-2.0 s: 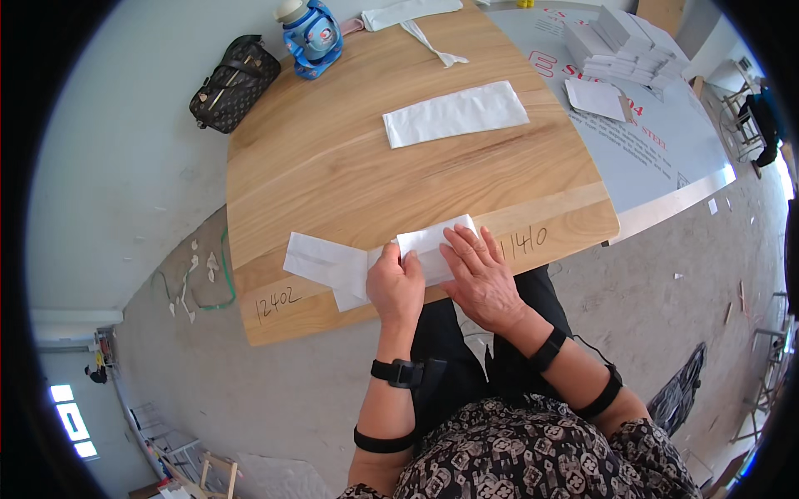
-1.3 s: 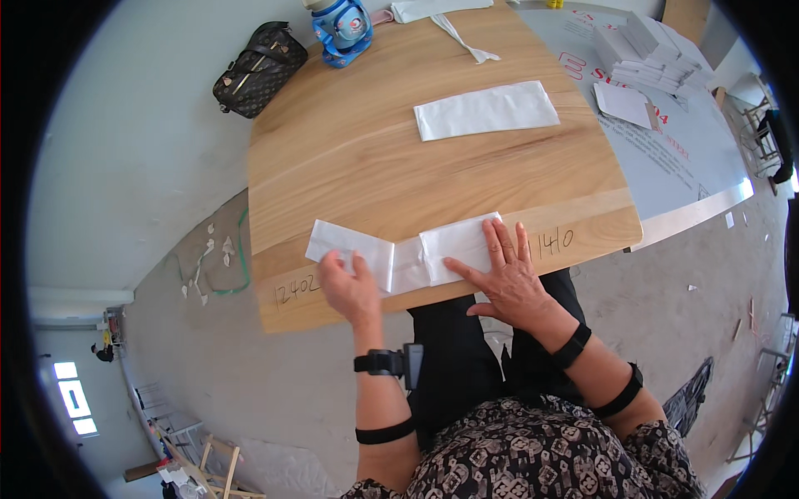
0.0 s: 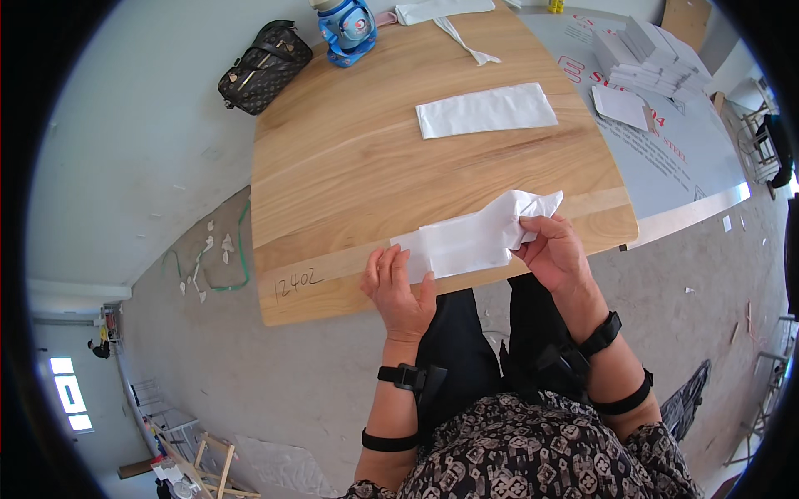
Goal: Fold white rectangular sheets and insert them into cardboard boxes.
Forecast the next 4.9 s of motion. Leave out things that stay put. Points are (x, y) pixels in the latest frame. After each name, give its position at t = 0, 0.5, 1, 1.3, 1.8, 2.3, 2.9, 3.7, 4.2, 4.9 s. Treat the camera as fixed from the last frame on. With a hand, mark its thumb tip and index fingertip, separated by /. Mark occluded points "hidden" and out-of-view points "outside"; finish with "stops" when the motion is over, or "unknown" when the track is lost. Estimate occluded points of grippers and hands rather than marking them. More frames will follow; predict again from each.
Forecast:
long white accordion-folded sheet: (468, 241) (460, 238) (473, 241) (474, 241) (485, 233) (479, 234) (475, 241) (477, 241) (476, 233) (482, 232)
left hand: (426, 275)/(406, 254) (444, 279)/(419, 245) (409, 267)/(411, 260) (411, 268)/(416, 259) (412, 268)/(418, 258) (384, 249)/(383, 247) (438, 280)/(426, 252) (465, 282)/(441, 237) (477, 291)/(453, 240) (498, 268)/(486, 247)
right hand: (524, 217)/(516, 201) (495, 216)/(487, 201) (538, 223)/(534, 210) (542, 224)/(544, 211) (442, 297)/(438, 242) (435, 292)/(437, 239) (492, 231)/(503, 239) (490, 232)/(503, 225) (470, 287)/(470, 231) (540, 232)/(548, 232)

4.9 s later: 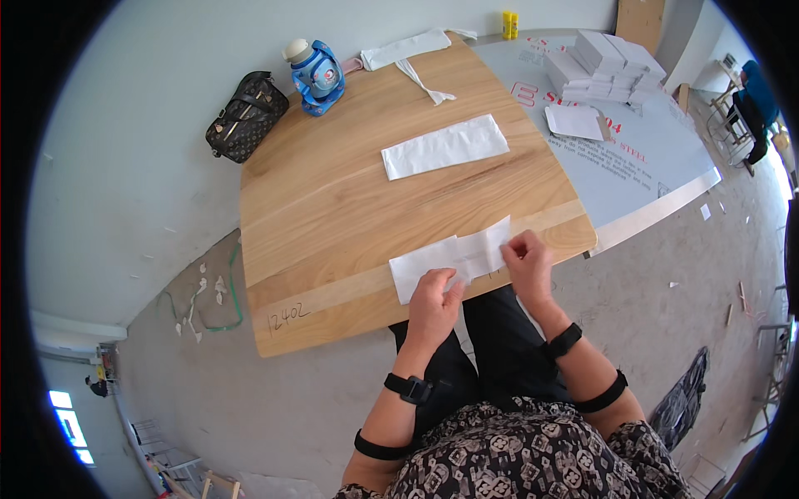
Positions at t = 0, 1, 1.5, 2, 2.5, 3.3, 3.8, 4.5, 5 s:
long white accordion-folded sheet: (449, 258) (428, 267) (425, 270) (427, 272) (422, 264) (435, 272) (435, 291) (427, 270) (429, 289)
left hand: (467, 289)/(454, 271) (413, 274)/(407, 278) (407, 288)/(399, 274) (404, 278)/(396, 268) (470, 298)/(449, 256) (450, 312)/(423, 260) (414, 310)/(414, 295) (415, 286)/(408, 278) (409, 302)/(401, 281)
right hand: (503, 252)/(511, 251) (439, 309)/(442, 260) (441, 314)/(442, 260) (442, 313)/(440, 261) (445, 305)/(445, 258) (464, 310)/(447, 256) (461, 293)/(456, 286) (456, 275)/(458, 265) (469, 273)/(460, 278)

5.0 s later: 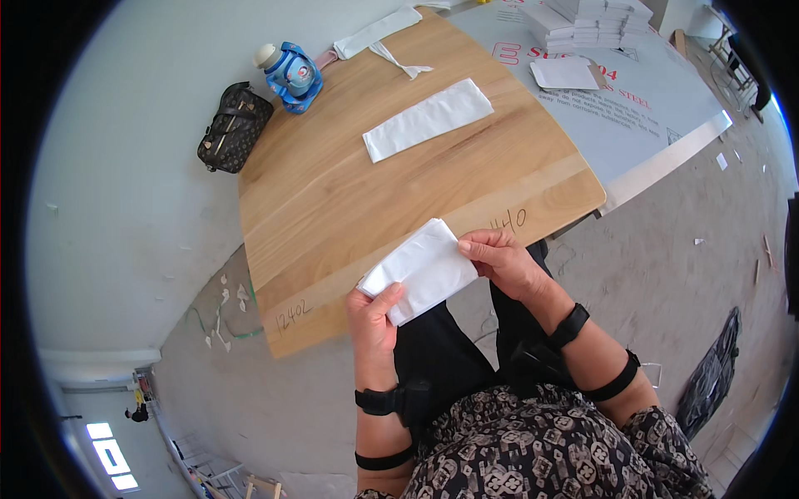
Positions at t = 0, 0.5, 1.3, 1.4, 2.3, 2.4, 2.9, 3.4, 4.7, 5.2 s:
long white accordion-folded sheet: (419, 269) (423, 301) (433, 316) (442, 327) (441, 303) (444, 301) (441, 304) (439, 311) (438, 312) (435, 319)
left hand: (400, 286)/(391, 265) (402, 315)/(391, 287) (410, 323)/(401, 303) (423, 327)/(418, 311) (439, 321)/(436, 302) (434, 317)/(437, 314) (444, 322)/(446, 313) (442, 324)/(443, 318) (441, 327)/(442, 318) (439, 333)/(427, 313)
right hand: (459, 247)/(451, 254) (460, 284)/(452, 288) (463, 304)/(462, 267) (458, 312)/(451, 276) (454, 315)/(448, 304) (455, 313)/(447, 298) (458, 311)/(452, 290) (480, 306)/(483, 297) (479, 305)/(487, 304) (466, 339)/(472, 335)

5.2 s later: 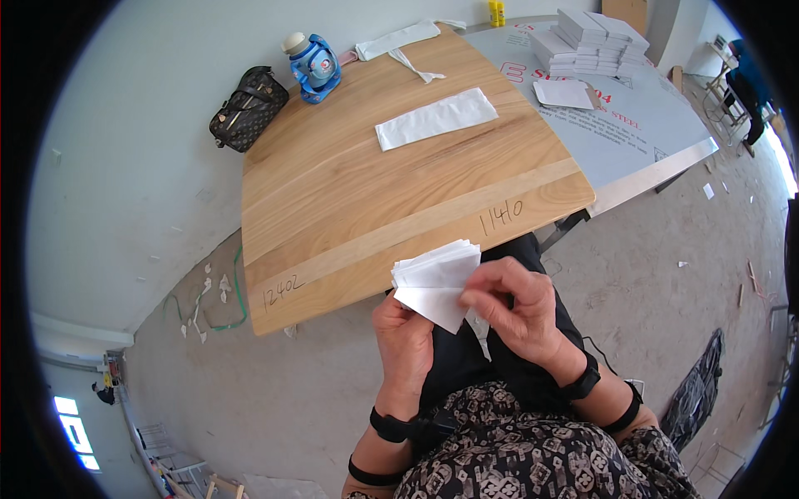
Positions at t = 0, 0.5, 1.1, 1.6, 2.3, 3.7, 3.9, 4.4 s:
right hand: (467, 301)/(475, 294) (479, 269)/(490, 257) (482, 281)/(483, 270) (481, 272)/(493, 256) (486, 285)/(487, 275) (483, 282)/(489, 270) (485, 292)/(491, 287) (488, 290)/(497, 275)

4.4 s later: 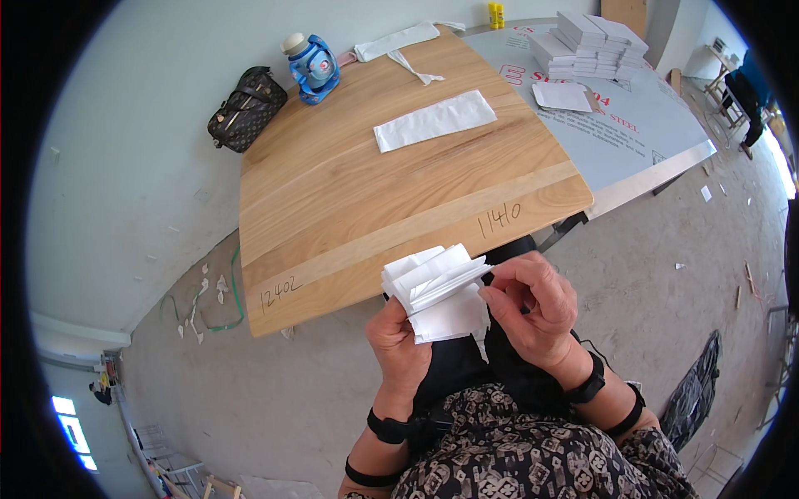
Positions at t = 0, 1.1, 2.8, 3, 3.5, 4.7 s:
right hand: (487, 293)/(496, 278) (484, 292)/(490, 279) (489, 294)/(499, 274) (490, 297)/(490, 288) (482, 316)/(485, 307) (489, 308)/(497, 302)

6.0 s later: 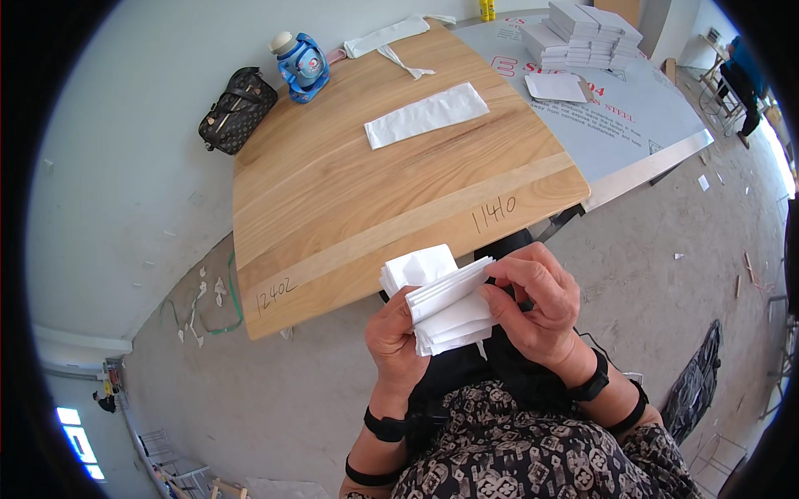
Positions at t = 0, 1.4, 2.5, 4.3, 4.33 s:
left hand: (442, 312)/(440, 297) (435, 304)/(439, 291) (449, 311)/(449, 297) (445, 294)/(454, 273) (446, 291)/(455, 271)
right hand: (489, 289)/(493, 272) (494, 287)/(498, 271) (495, 297)/(494, 285) (462, 310)/(471, 229) (464, 305)/(471, 228)

